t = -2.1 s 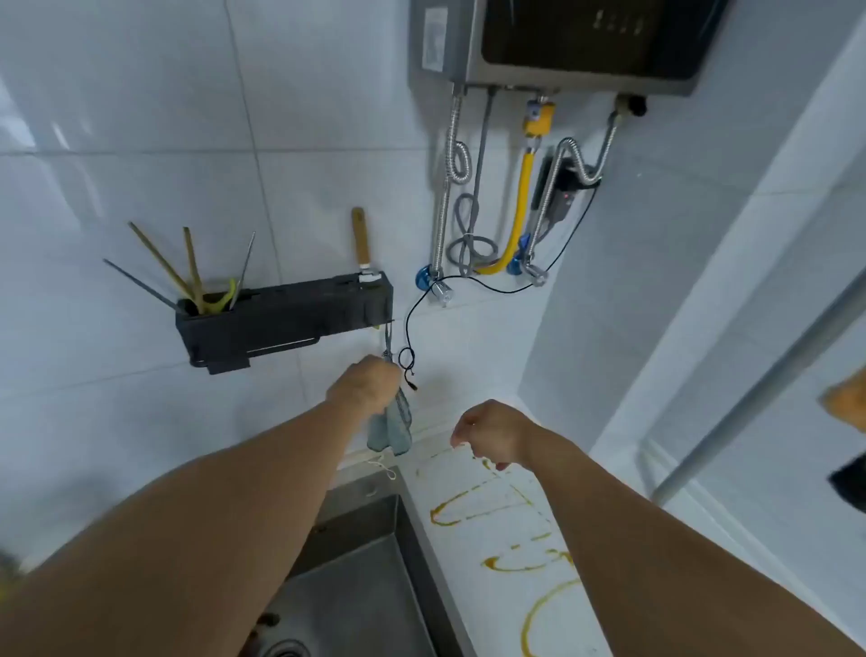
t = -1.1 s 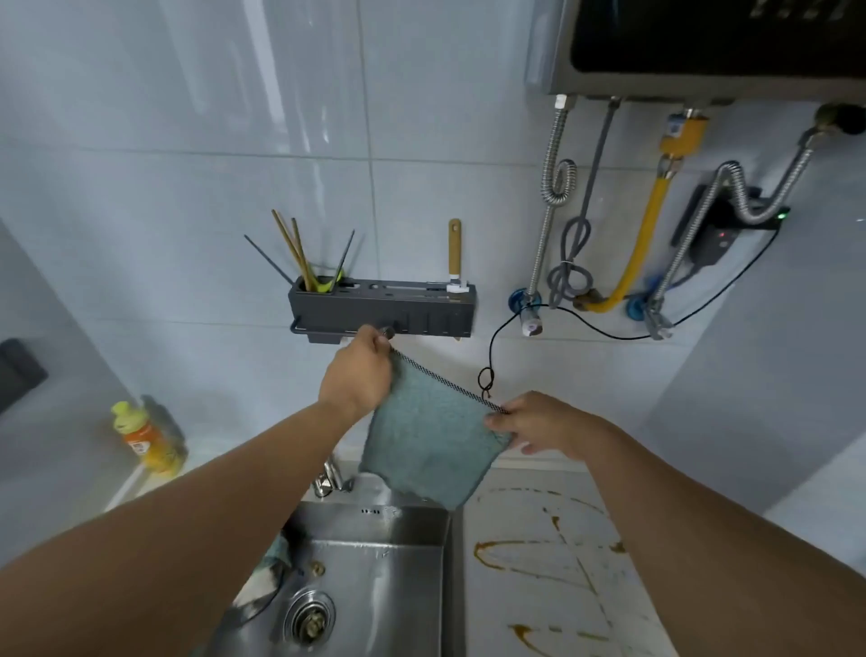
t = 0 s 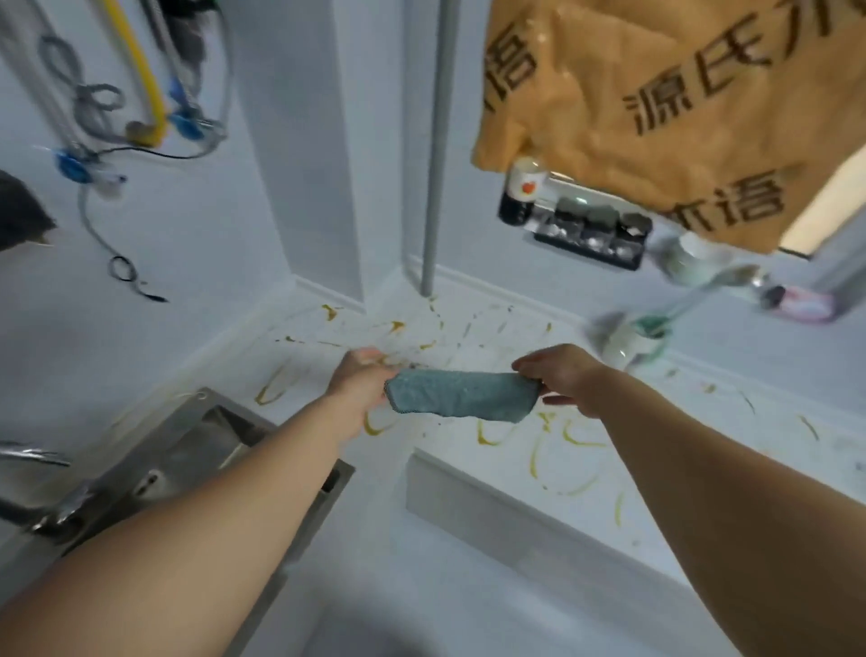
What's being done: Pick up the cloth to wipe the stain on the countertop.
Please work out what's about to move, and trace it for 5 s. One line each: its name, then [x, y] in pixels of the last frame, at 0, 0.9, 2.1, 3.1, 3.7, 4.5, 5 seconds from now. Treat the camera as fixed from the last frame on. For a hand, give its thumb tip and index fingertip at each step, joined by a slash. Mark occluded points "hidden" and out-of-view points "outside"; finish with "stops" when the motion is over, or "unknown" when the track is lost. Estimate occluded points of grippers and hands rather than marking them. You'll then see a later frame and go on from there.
grey-green cleaning cloth: [463, 394] [826, 623] outside outside outside outside outside
left hand: [397, 373]/[390, 361] [820, 589]/[834, 607] [828, 621]/[771, 566] [840, 637]/[776, 558] [837, 636]/[772, 558] [842, 638]/[776, 558] [815, 635]/[743, 564]
right hand: [516, 371]/[515, 373] [834, 607]/[824, 618] outside/[858, 617] outside outside outside outside

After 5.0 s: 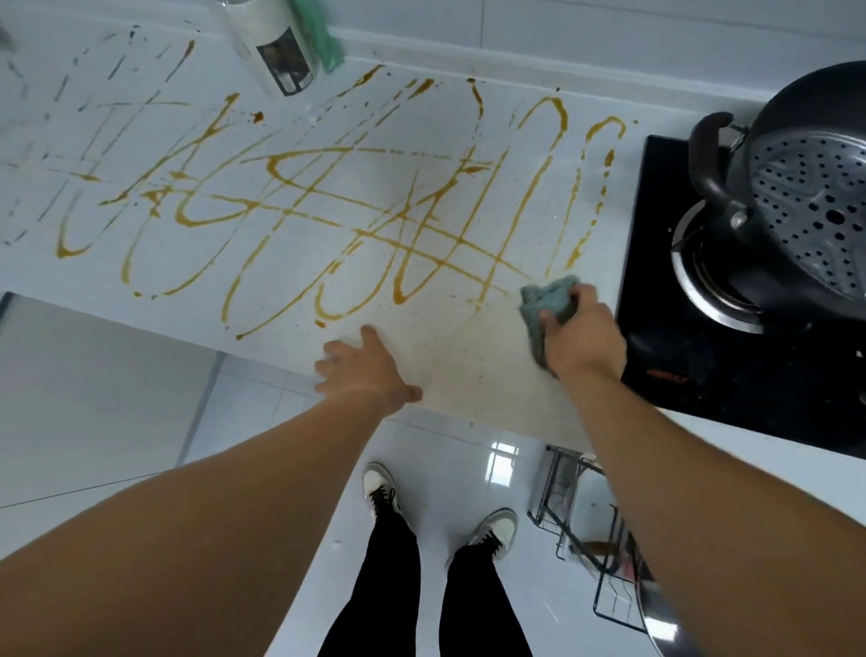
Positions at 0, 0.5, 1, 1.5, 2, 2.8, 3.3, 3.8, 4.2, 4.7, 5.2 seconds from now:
grey-green cleaning cloth: [548, 314] [491, 311] [449, 364] [516, 286] [408, 335] [341, 348] [378, 275] [273, 328] [225, 327] [277, 233] [342, 274]
left hand: [422, 392]/[363, 328] [424, 392]/[363, 325] [424, 390]/[363, 325] [407, 395]/[363, 327] [336, 365]/[284, 344] [307, 388]/[285, 331] [235, 348]/[246, 339] [222, 373]/[177, 313] [183, 376]/[173, 311] [165, 373]/[175, 309] [203, 303]/[206, 308]
right hand: [546, 309]/[568, 292] [481, 316]/[505, 290] [443, 383]/[437, 337] [499, 294]/[525, 264] [397, 351]/[399, 309] [337, 365]/[328, 324] [368, 286]/[386, 254] [268, 340]/[270, 297] [222, 335]/[215, 299] [269, 243]/[288, 213] [332, 285]/[346, 251]

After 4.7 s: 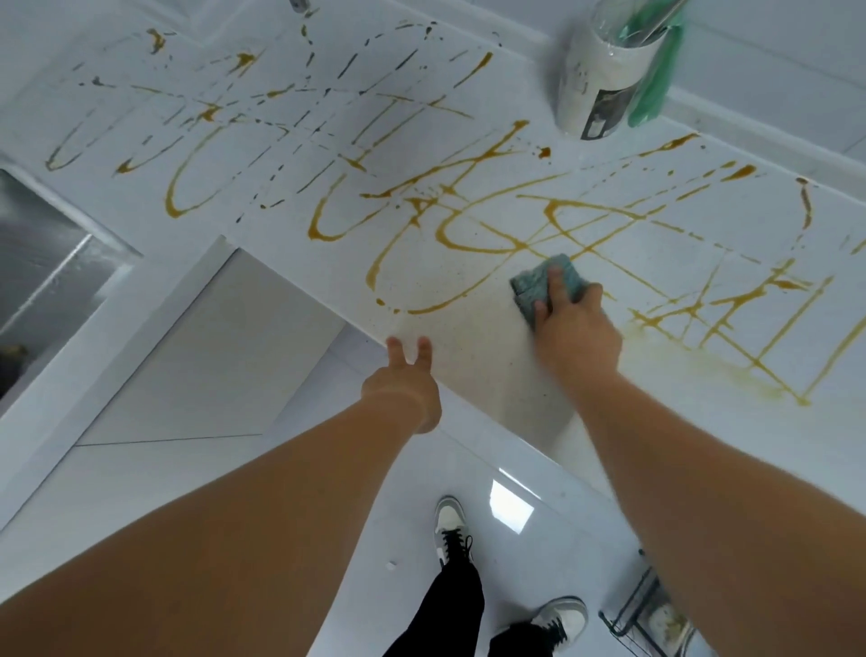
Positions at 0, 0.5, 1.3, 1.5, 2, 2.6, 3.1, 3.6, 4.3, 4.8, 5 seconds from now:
grey-green cleaning cloth: [547, 287] [615, 359] [855, 412] outside outside outside outside outside outside outside outside
left hand: [404, 404]/[422, 335] [481, 351]/[466, 350] [736, 422]/[650, 342] [754, 416]/[639, 347] [752, 417]/[629, 349] [746, 413]/[625, 351] [746, 413]/[630, 348] stops
right hand: [540, 297]/[562, 269] [604, 368]/[624, 334] [839, 423]/outside [863, 428]/outside outside outside outside outside outside outside outside

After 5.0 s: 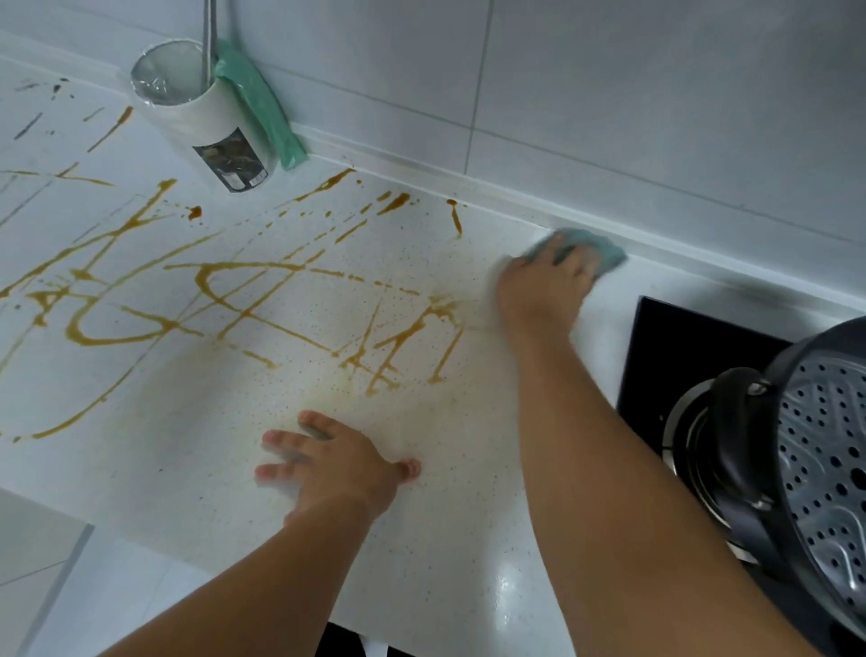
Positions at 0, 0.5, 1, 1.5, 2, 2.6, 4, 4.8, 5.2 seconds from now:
grey-green cleaning cloth: [578, 252] [491, 311] [509, 277] [484, 331] [452, 322] [444, 288] [428, 215] [329, 299] [291, 354]
left hand: [418, 455]/[297, 415] [414, 453]/[295, 415] [415, 457]/[294, 416] [260, 471]/[202, 432] [271, 462]/[161, 408] [266, 456]/[166, 410] stops
right hand: [526, 255]/[567, 239] [451, 329]/[476, 292] [486, 298]/[495, 265] [459, 351]/[471, 315] [419, 346]/[437, 304] [411, 310]/[423, 277] [405, 237]/[406, 194] [337, 343]/[303, 330] [296, 395]/[266, 374]

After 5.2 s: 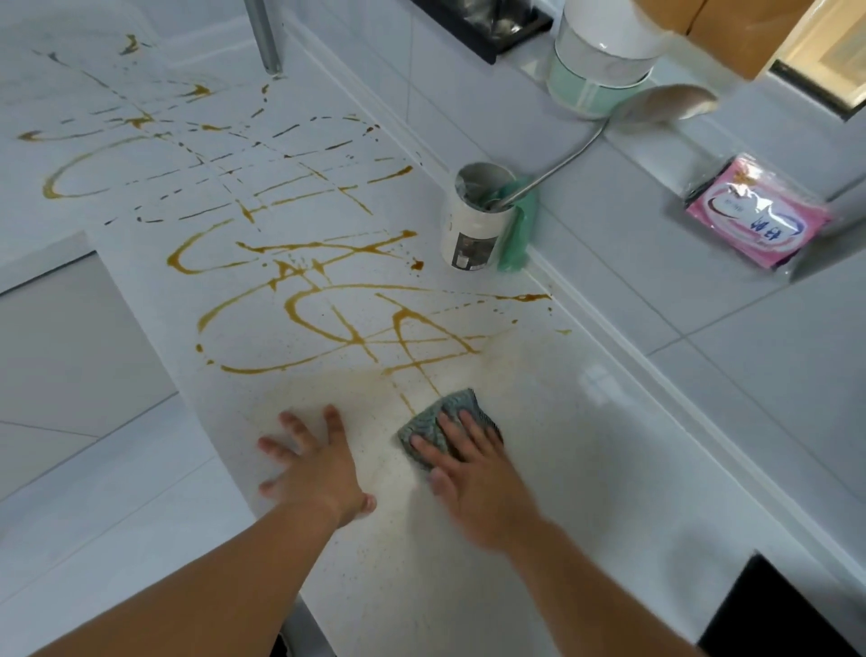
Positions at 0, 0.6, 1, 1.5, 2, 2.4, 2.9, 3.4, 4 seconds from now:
grey-green cleaning cloth: [448, 427] [528, 357] [438, 411] [391, 437] [345, 415] [281, 420] [275, 407] [367, 371] [520, 335]
left hand: [378, 498]/[329, 404] [378, 497]/[326, 405] [379, 500]/[322, 406] [308, 471]/[316, 436] [229, 448]/[189, 364] [228, 447]/[192, 362] [217, 446]/[186, 362] [221, 431]/[185, 369] [365, 383]/[274, 416]
right hand: [438, 464]/[418, 429] [507, 368]/[512, 341] [418, 445]/[407, 401] [386, 473]/[374, 428] [325, 455]/[323, 416] [274, 452]/[260, 411] [267, 435]/[256, 397] [354, 395]/[352, 362] [509, 349]/[506, 320]

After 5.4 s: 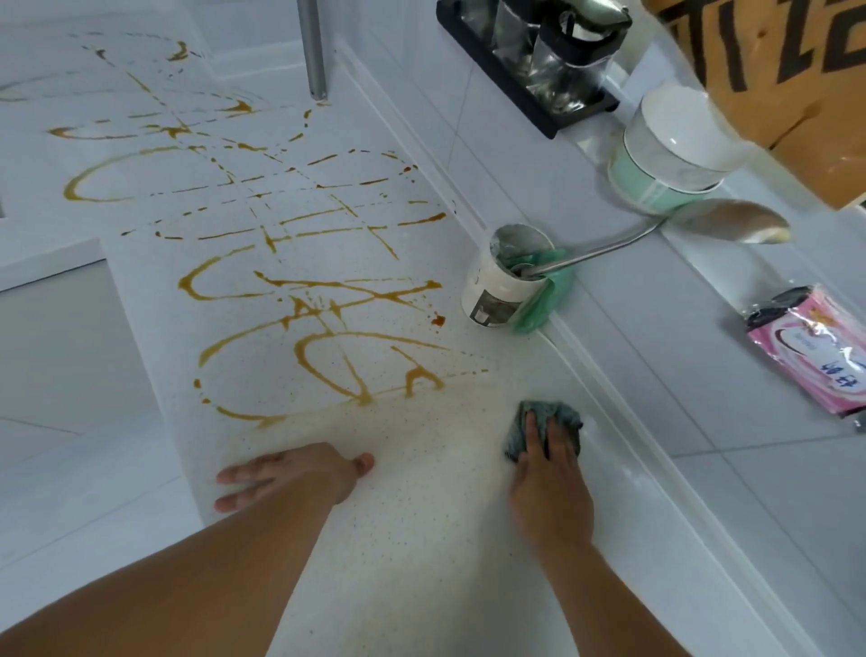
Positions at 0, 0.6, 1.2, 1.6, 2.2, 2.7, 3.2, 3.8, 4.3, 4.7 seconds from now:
grey-green cleaning cloth: [544, 428] [496, 400] [463, 371] [450, 392] [261, 430] [191, 412] [208, 418] [307, 341] [316, 345] [273, 399]
left hand: [375, 451]/[279, 464] [361, 454]/[259, 462] [277, 474]/[274, 472] [128, 415]/[141, 402] [179, 386]/[165, 300] [176, 383]/[165, 295] [173, 386]/[168, 295] [116, 359]/[172, 296] [104, 356]/[172, 295] [113, 353]/[174, 301]
right hand: [521, 457]/[533, 416] [483, 415]/[482, 378] [434, 392]/[440, 365] [414, 405]/[430, 386] [199, 456]/[229, 423] [148, 446]/[177, 401] [186, 447]/[200, 398] [271, 353]/[295, 340] [284, 364]/[308, 333] [249, 431]/[262, 387]

